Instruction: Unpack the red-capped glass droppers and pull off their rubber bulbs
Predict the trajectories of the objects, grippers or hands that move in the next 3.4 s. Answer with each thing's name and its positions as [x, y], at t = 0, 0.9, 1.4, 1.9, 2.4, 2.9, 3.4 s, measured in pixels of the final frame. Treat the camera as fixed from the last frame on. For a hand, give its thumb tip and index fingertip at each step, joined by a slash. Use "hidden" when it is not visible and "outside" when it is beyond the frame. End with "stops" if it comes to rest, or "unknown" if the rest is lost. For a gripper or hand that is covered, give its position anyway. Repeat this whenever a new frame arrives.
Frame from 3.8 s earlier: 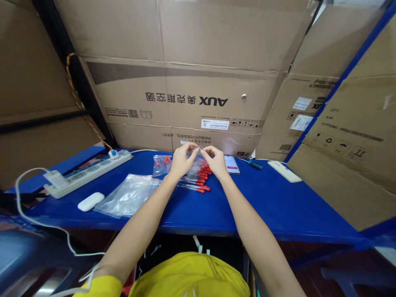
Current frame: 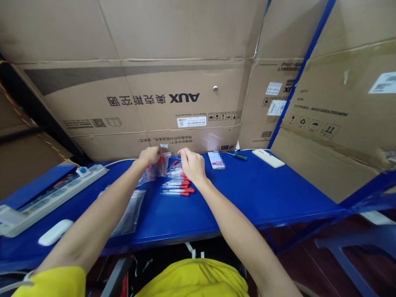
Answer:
clear zip bag: [157, 165] [169, 149] [174, 157] [177, 162] [176, 161] [175, 159] [175, 163]
bunch of red-capped glass droppers: [158, 163] [171, 147] [177, 157] [180, 163] [179, 161] [176, 161] [177, 164]
left hand: [160, 155]/[161, 155] [165, 137]/[167, 139] [176, 152]/[178, 153] [178, 155]/[182, 157] [172, 158]/[176, 157] [174, 147]/[175, 154] [176, 154]/[170, 163]

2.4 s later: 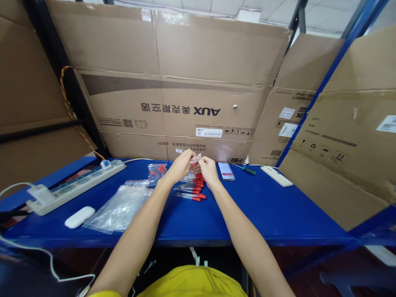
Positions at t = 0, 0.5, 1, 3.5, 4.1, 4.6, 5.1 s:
clear zip bag: [194, 166] [193, 164] [192, 168] [196, 156] [189, 153] [182, 153] [182, 150]
bunch of red-capped glass droppers: [194, 167] [193, 166] [193, 169] [198, 157] [193, 157] [185, 158] [186, 156]
left hand: [189, 163]/[194, 162] [194, 153]/[192, 159] [194, 159]/[187, 167] [186, 155]/[191, 163] [183, 148]/[189, 145] [178, 145]/[181, 143] [182, 144]/[183, 143]

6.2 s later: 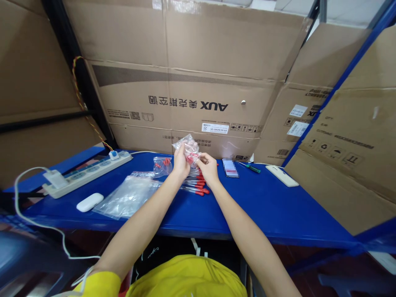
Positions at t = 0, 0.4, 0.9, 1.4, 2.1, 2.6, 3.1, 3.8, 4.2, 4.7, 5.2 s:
clear zip bag: [187, 149] [186, 150] [185, 150] [185, 148] [190, 150] [194, 151] [194, 150] [205, 144] [173, 138] [177, 142] [189, 142]
bunch of red-capped glass droppers: [191, 156] [188, 155] [187, 156] [189, 156] [193, 159] [196, 161] [196, 159] [205, 161] [202, 160] [201, 161] [199, 164]
left hand: [185, 140]/[189, 142] [180, 142]/[184, 141] [174, 143]/[180, 140] [185, 140]/[187, 143] [193, 145]/[186, 144] [198, 148]/[191, 150] [198, 145]/[192, 151] [201, 152]/[198, 160] [177, 145]/[180, 148] [184, 150]/[184, 152] [196, 154]/[194, 153]
right hand: [193, 158]/[196, 158] [195, 157]/[195, 155] [191, 160]/[192, 157] [192, 160]/[192, 160] [193, 163]/[195, 162] [192, 163]/[197, 163] [195, 160]/[198, 160] [204, 155]/[205, 155] [205, 164]/[203, 161] [202, 163]/[199, 160] [205, 156]/[205, 151]

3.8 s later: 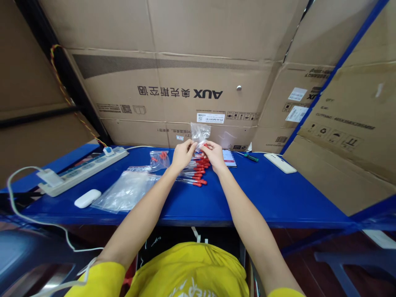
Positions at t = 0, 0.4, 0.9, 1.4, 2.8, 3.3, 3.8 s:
clear zip bag: [200, 135] [167, 131] [171, 135] [184, 134] [204, 168] stops
left hand: [197, 144]/[194, 151] [172, 137]/[175, 140] [179, 142]/[180, 144] [192, 146]/[189, 145] [211, 153]/[212, 156] [215, 157]/[213, 161] [212, 151]/[210, 156]
right hand: [199, 146]/[201, 147] [202, 156]/[199, 153] [199, 155]/[196, 152] [201, 147]/[201, 143] [213, 161]/[211, 162] [214, 160]/[214, 163] [215, 159]/[214, 161]

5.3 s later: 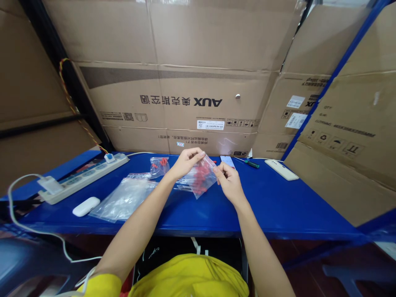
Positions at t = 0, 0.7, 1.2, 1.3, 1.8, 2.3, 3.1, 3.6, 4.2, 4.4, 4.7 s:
clear zip bag: [202, 176] [180, 169] [129, 195] stops
clear zip bag of red-capped droppers: [160, 167] [160, 167] [160, 167] [160, 167] [163, 167] [187, 168] [209, 158] [211, 165] [214, 166] [219, 166] [218, 165]
left hand: [206, 153]/[202, 162] [179, 145]/[176, 155] [140, 158]/[132, 155] [150, 152]/[145, 150] [167, 157]/[163, 158] [202, 155]/[201, 154] [213, 156]/[211, 164] [216, 169]/[212, 173] [219, 164]/[212, 174] stops
right hand: [214, 167]/[221, 179] [221, 164]/[212, 180] [219, 165]/[211, 180] [218, 165]/[212, 180] [216, 165]/[211, 180] [216, 164]/[213, 159] [216, 165]/[215, 162] [218, 165]/[218, 170] [219, 165]/[221, 172] [227, 162]/[228, 168] [220, 167]/[219, 163]

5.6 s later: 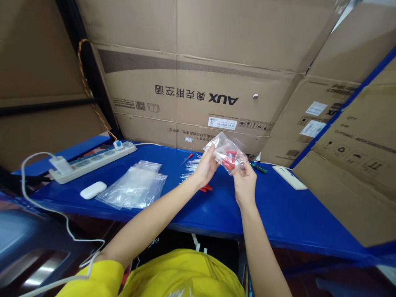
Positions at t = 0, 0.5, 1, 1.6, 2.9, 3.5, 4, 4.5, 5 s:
clear zip bag of red-capped droppers: [225, 153] [213, 157] [211, 155] [213, 158] stops
left hand: [215, 142]/[225, 143] [208, 140]/[212, 140] [209, 136]/[215, 139] [205, 134]/[211, 137] [211, 142]/[220, 142] [205, 143]/[214, 147] [205, 146]/[208, 154] [208, 146]/[211, 153] [204, 146]/[207, 149]
right hand: [231, 164]/[235, 151] [215, 173]/[215, 162] [210, 174]/[213, 173] [211, 172]/[213, 172] [215, 172]/[217, 172] [218, 170]/[217, 170] [212, 176]/[216, 170] [214, 172]/[216, 170] [212, 174]/[213, 173]

